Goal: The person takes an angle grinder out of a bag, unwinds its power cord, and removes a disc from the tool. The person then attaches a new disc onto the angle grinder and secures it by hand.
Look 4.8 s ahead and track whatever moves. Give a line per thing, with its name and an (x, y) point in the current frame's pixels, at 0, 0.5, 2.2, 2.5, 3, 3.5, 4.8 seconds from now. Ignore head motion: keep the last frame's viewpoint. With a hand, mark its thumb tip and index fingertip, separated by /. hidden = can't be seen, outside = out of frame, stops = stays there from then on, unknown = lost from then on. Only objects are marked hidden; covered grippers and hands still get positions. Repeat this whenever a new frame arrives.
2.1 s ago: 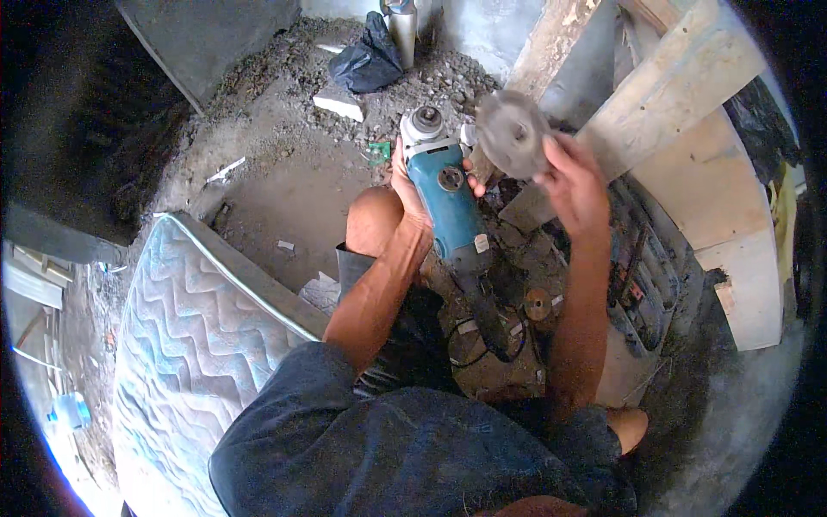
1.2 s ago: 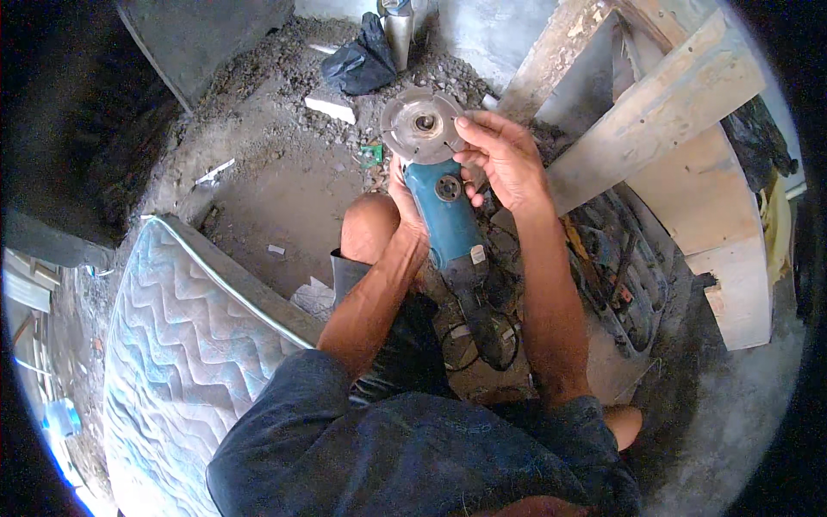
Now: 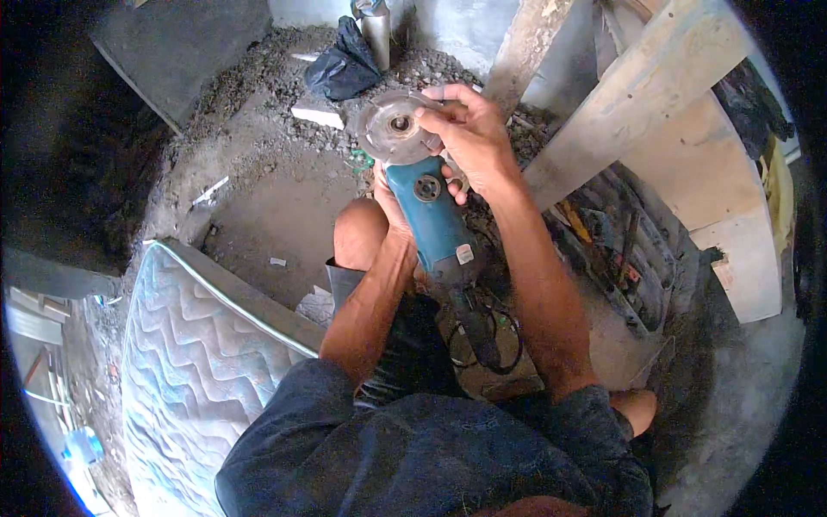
teal angle grinder: (433, 224) (430, 230) (438, 239) (437, 242) (423, 278) (407, 296) (374, 312)
grey slotted metal cutting disc: (401, 127) (400, 131) (405, 137) (405, 136) (383, 180) (364, 216) (318, 228)
small round metal lock nut: (428, 187) (424, 195) (431, 209) (425, 212) (387, 300) (365, 328) (340, 334)
left hand: (373, 157)/(435, 149) (378, 162)/(435, 159) (380, 163)/(445, 160) (384, 149)/(451, 138) (365, 194)/(402, 165) (344, 232)/(369, 207) (311, 249)/(345, 220)
right hand: (418, 114)/(425, 97) (417, 117)/(429, 94) (430, 121)/(431, 95) (424, 150)/(418, 96) (406, 197)/(399, 148) (379, 224)/(368, 186) (330, 259)/(317, 193)

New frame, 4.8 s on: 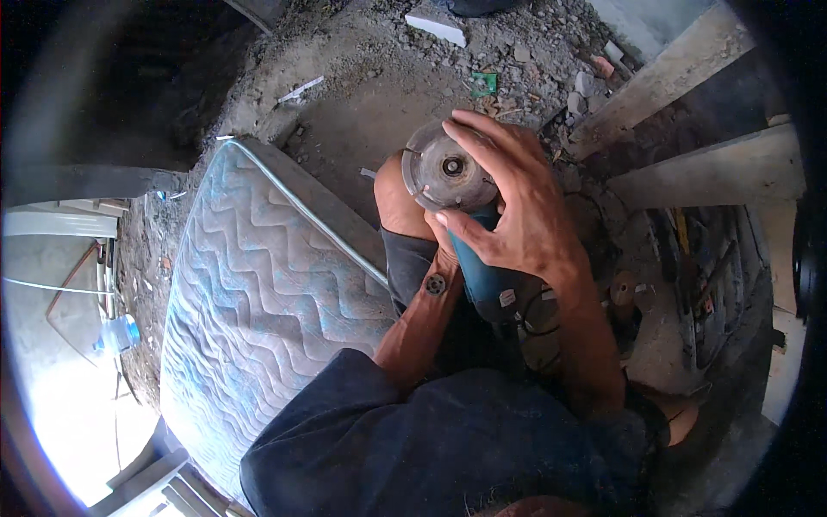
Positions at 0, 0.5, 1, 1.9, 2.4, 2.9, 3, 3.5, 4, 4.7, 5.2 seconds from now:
teal angle grinder: (479, 269) (480, 266) (486, 258) (484, 253) (486, 254) (486, 252) (485, 253) (486, 250) (484, 248) (495, 216) (499, 254)
grey slotted metal cutting disc: (451, 167) (454, 166) (460, 167) (458, 162) (461, 165) (462, 161) (460, 161) (459, 158) (456, 153) (473, 145) (470, 145)
small round metal lock nut: (435, 284) (436, 285) (437, 284) (437, 283) (437, 284) (437, 283) (438, 283) (437, 280) (435, 281) (432, 283) (449, 271)
left hand: (423, 180)/(469, 154) (424, 177)/(471, 150) (420, 183)/(466, 150) (415, 183)/(497, 174) (418, 183)/(488, 164) (413, 186)/(476, 160) (413, 187)/(475, 161) (427, 179)/(469, 148) (429, 175)/(480, 156) (444, 177)/(490, 168) (431, 172)/(487, 163)
right hand: (457, 208)/(459, 123) (459, 207)/(458, 124) (474, 180)/(469, 123) (478, 167)/(469, 133) (483, 164)/(470, 123) (480, 178)/(471, 134) (480, 178)/(470, 134) (476, 173)/(465, 129) (496, 182)/(501, 126) (447, 290)/(412, 250) (470, 279)/(441, 220)

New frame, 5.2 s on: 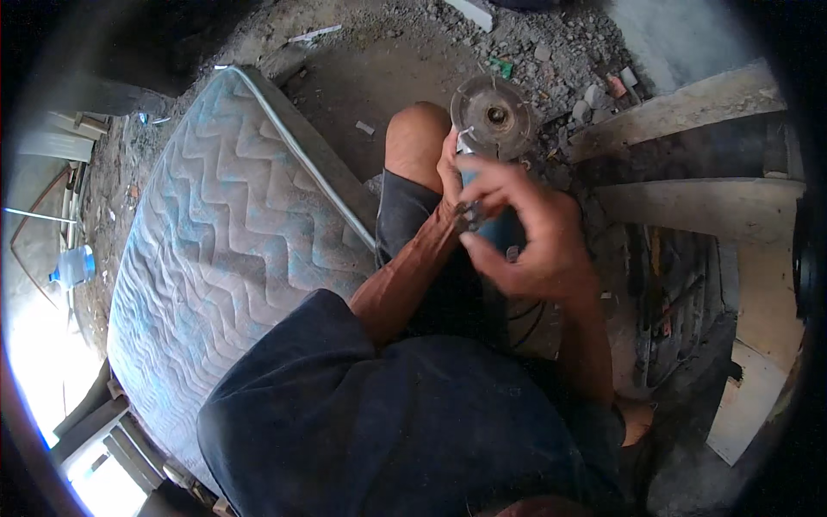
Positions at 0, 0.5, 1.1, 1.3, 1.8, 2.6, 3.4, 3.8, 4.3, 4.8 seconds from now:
teal angle grinder: (496, 225) (495, 207) stops
small round metal lock nut: (469, 216) (545, 111) (504, 112) (506, 114) (508, 112) (505, 114) (507, 113) (504, 112) stops
left hand: (449, 132)/(504, 137) (449, 131)/(519, 151) (446, 128)/(518, 154) (450, 128)/(521, 154) (452, 126)/(521, 154) (449, 127)/(520, 151) (447, 126)/(520, 144) (451, 133)/(516, 139) (450, 125)/(520, 152) (451, 125)/(520, 151)
right hand: (486, 230)/(476, 164) (541, 125)/(555, 80) (509, 128)/(507, 65) (509, 128)/(510, 64) (510, 130)/(505, 68) (561, 136)/(550, 87) (555, 127)/(521, 73) (548, 124)/(525, 85) (521, 117)/(520, 84) (514, 115)/(516, 86)

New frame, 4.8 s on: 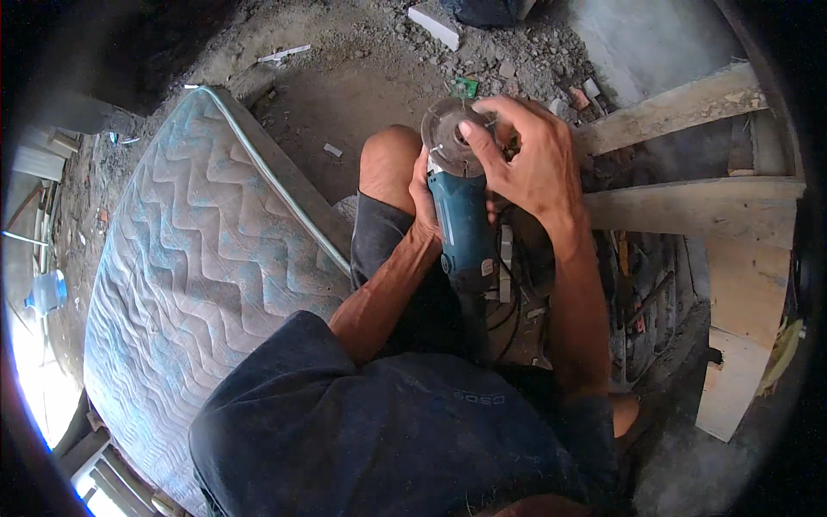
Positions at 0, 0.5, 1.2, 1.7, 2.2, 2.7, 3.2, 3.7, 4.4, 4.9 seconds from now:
teal angle grinder: (463, 224) (467, 216) (491, 211) (532, 226) (541, 250) (550, 261) (568, 266) (567, 269) (584, 281) (581, 269)
grey slotted metal cutting disc: (459, 136) (461, 128) (503, 119) (556, 131) (583, 159) (606, 179) (661, 196) (656, 194) (676, 222) (664, 194)
left hand: (417, 147)/(485, 169) (421, 140)/(490, 163) (444, 137)/(511, 154) (497, 148)/(539, 148) (518, 160)/(566, 172) (554, 192)/(576, 175) (565, 170)/(598, 173) (576, 181)/(604, 184) (602, 191)/(623, 188) (599, 177)/(624, 184)
right hand: (481, 136)/(482, 107) (473, 130)/(484, 113) (519, 119)/(529, 110) (572, 120)/(563, 108) (600, 143)/(587, 133) (603, 168)/(592, 159) (686, 223)/(658, 119) (683, 189)/(653, 136) (689, 248)/(677, 157) (693, 199)/(661, 142)

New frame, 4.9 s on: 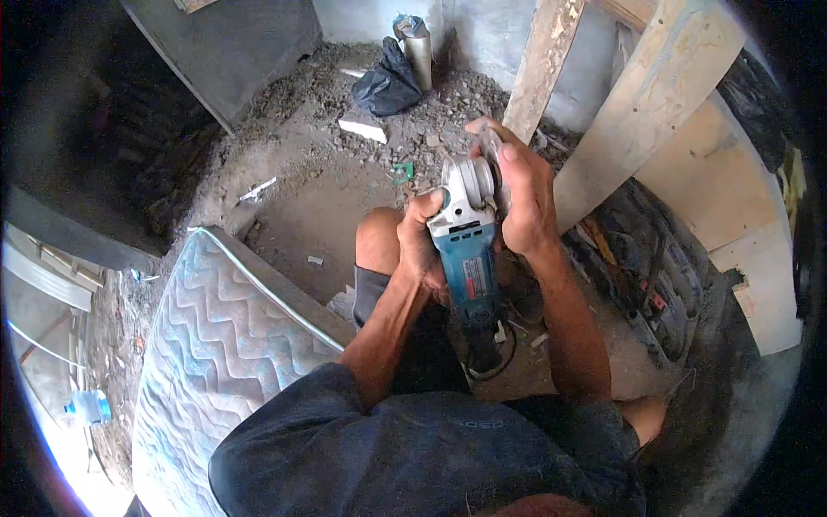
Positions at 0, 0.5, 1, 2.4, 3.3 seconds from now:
teal angle grinder: (469, 270) (466, 271) (471, 272) (464, 217) (426, 190)
grey slotted metal cutting disc: (495, 168) (502, 179) (519, 193) (470, 92) (409, 105)
left hand: (430, 193)/(482, 183) (448, 200)/(481, 175) (465, 207)/(493, 180) (390, 134)/(471, 149) (447, 178)/(460, 183)
right hand: (510, 152)/(479, 130) (523, 157)/(490, 139) (541, 166)/(503, 147) (479, 279)/(475, 241) (464, 270)/(485, 251)

